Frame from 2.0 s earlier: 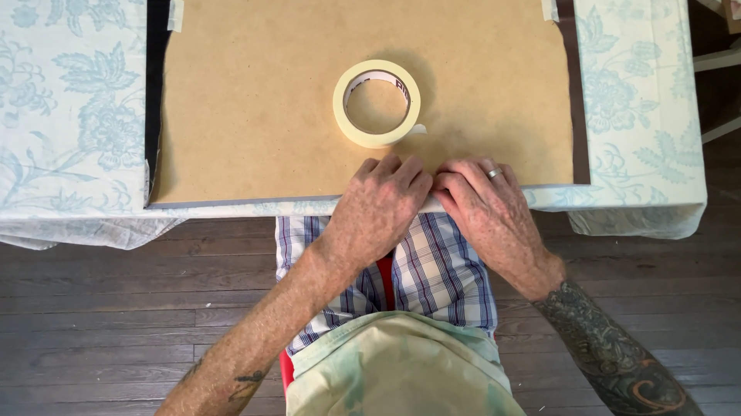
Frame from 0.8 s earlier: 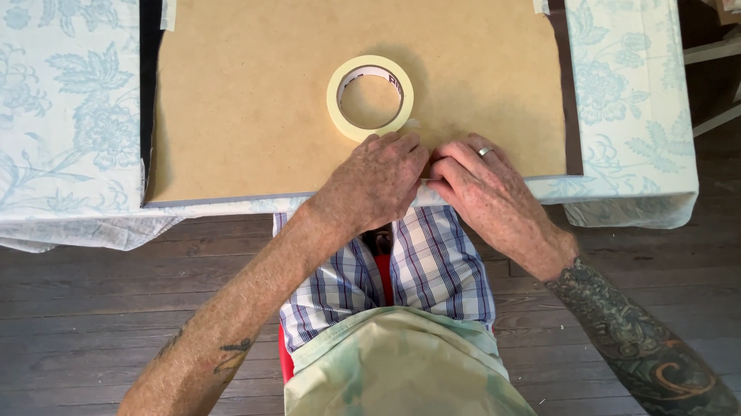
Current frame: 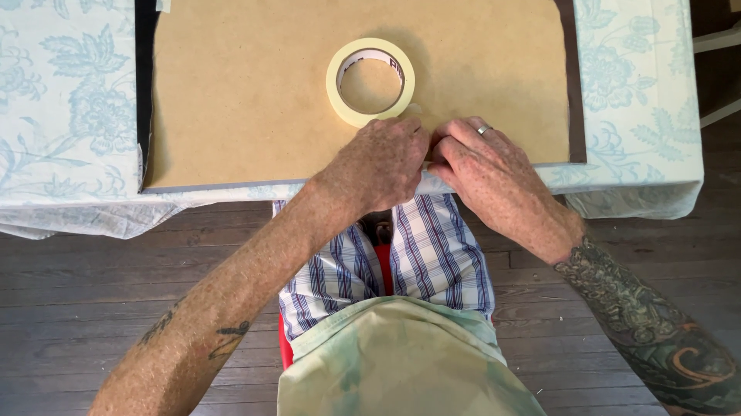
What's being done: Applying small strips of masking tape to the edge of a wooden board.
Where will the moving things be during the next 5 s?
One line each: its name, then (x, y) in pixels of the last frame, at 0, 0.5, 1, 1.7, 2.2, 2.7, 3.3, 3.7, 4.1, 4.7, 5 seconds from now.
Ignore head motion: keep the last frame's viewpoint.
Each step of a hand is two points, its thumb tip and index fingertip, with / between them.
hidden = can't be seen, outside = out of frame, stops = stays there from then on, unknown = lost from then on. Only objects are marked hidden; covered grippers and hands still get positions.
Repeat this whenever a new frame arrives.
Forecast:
short strip of masking tape: (425, 172) hidden hidden (419, 167) (425, 164) (424, 164) (427, 161) (427, 155) stops
left hand: (419, 165)/(413, 156) (419, 166)/(416, 154) (425, 166)/(420, 151) (410, 171)/(404, 149) (407, 169)/(392, 153) (431, 182)/(397, 164) (429, 171)/(392, 169) (498, 221)/(503, 219) (422, 250)/(427, 233) (371, 194)/(372, 164) (418, 162)/(422, 123)
right hand: (435, 170)/(445, 163) (437, 172)/(443, 166) (430, 168)/(448, 143) (426, 172)/(454, 159) (435, 167)/(451, 148) (441, 162)/(450, 149) (440, 162)/(451, 147) (451, 143)/(448, 143) (436, 144)/(437, 138) (415, 110)/(429, 84) (395, 112)/(413, 100)

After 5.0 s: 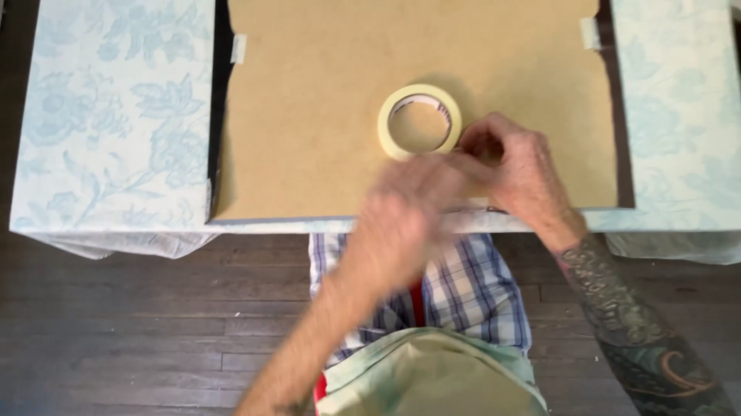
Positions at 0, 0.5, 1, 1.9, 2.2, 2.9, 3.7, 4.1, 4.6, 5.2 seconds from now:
roll of masking tape: (419, 122) (424, 126) (438, 134) (424, 130) stops
short strip of masking tape: hidden (465, 161) (505, 160) (531, 214) (536, 227) (505, 245) (495, 223) stops
left hand: (476, 213)/(482, 179) (447, 160)/(458, 148) (480, 159)/(485, 152) (460, 161)/(479, 123) (526, 233)/(532, 197) (497, 253)/(503, 242) (481, 232)/(486, 230) (484, 231)/(488, 227) stops
right hand: (445, 159)/(462, 149) (478, 171)/(480, 151) (486, 165)/(492, 155) (518, 217)/(518, 207) (529, 232)/(529, 217) (508, 245)/(510, 243) (512, 231)/(506, 227) (512, 229)/(503, 222) (512, 225)/(510, 220) (517, 226)/(512, 220)

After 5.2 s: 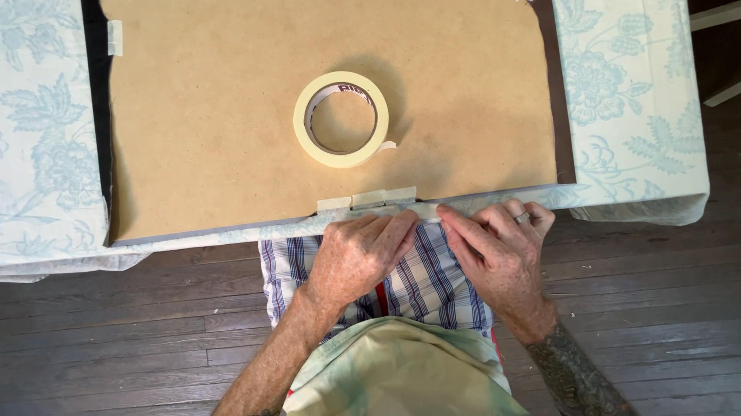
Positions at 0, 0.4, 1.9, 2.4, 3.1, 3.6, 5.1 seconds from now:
short strip of masking tape: (426, 211) (432, 212) (440, 207) (441, 209) (439, 205) (434, 214) (398, 212)
left hand: (417, 226)/(413, 223) (417, 223)/(420, 218) (439, 208)/(433, 195) (431, 198)/(428, 192) (424, 197)/(428, 186) (427, 214)/(425, 191) (364, 232)/(362, 216)
right hand: (446, 218)/(440, 212) (453, 217)/(444, 209) (456, 210)/(452, 201) (450, 203)/(453, 191) (451, 193)/(444, 184) (446, 206)/(443, 184) (388, 211)/(390, 208)

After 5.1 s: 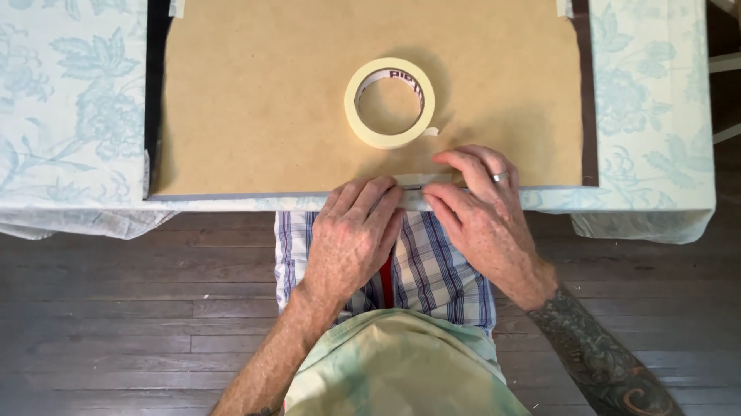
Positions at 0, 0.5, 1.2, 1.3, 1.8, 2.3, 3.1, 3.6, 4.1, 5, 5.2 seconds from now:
short strip of masking tape: (435, 194) (466, 196) (469, 196) (467, 197) (466, 195) (463, 193) (463, 189) (463, 184) (462, 179) (464, 181) (470, 180)
left hand: (399, 211)/(400, 195) (455, 196)/(453, 183) (452, 183)/(449, 183) (452, 182)/(448, 182) (451, 183)/(448, 182) (453, 179)/(449, 175) (457, 177)/(449, 173) (450, 179)/(445, 167) (444, 176)/(439, 163) (425, 171)/(435, 127) (447, 168)/(445, 166)
right hand: (427, 191)/(429, 189) (473, 199)/(478, 185) (483, 187)/(487, 186) (483, 186)/(489, 185) (481, 190)/(491, 188) (476, 189)/(489, 186) (476, 187)/(487, 185) (473, 185)/(487, 181) (472, 190)/(481, 186) (482, 181)/(493, 167) (475, 183)/(493, 167)

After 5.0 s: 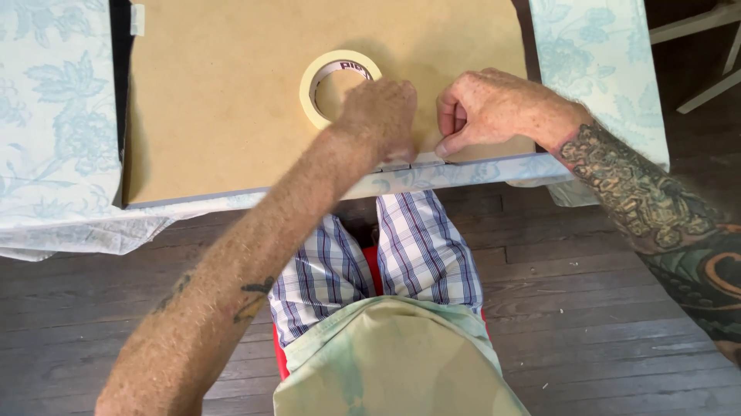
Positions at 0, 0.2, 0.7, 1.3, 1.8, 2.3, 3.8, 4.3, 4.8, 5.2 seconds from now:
roll of masking tape: (340, 90) (340, 90) (340, 90) (340, 90) (340, 90) (340, 90) (343, 86) (346, 87) (374, 89) (371, 90)
left hand: (390, 153)/(396, 110) (411, 148)/(408, 146) (402, 150)/(397, 141) (416, 197)/(411, 164) (408, 188)/(406, 172) (412, 184)/(412, 165) (375, 141)/(376, 111) (370, 127)/(382, 108) (417, 116)/(416, 108) (415, 109)/(418, 111)
right hand: (442, 156)/(452, 141) (434, 158)/(452, 141) (445, 155)/(451, 136) (449, 169)/(427, 157) (440, 170)/(438, 167) (442, 173)/(441, 172) (433, 127)/(426, 112) (393, 123)/(387, 104) (424, 118)/(430, 104) (423, 116)/(423, 111)

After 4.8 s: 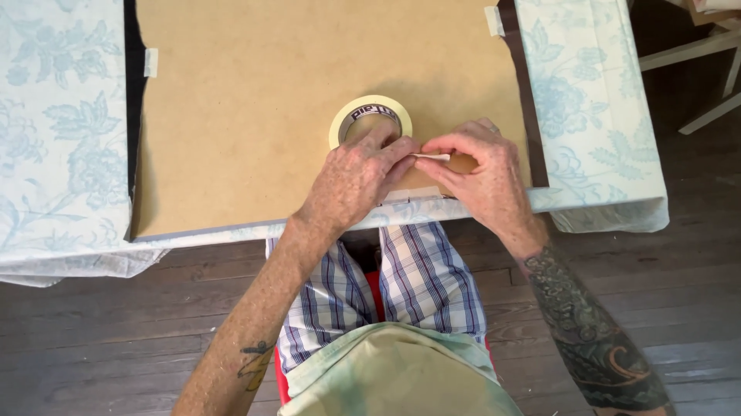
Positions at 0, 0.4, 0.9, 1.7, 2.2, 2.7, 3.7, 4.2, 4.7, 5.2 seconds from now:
short strip of masking tape: (432, 156) (431, 159) (497, 193) (462, 228) (460, 213) (450, 215) (457, 208) stops
left hand: (412, 159)/(411, 152) (410, 154)/(413, 155) (404, 151)/(415, 126) (452, 230)/(451, 232) (443, 218)/(450, 215) (439, 222)/(443, 218) (444, 217)/(446, 212) (441, 221)/(454, 210) (445, 222)/(455, 209) (449, 219)/(453, 208)
right hand: (418, 161)/(424, 148) (418, 158)/(418, 154) (485, 197)/(483, 188) (465, 234)/(466, 228) (473, 217)/(470, 214) (466, 222)/(459, 215) (472, 214)/(469, 206) stops

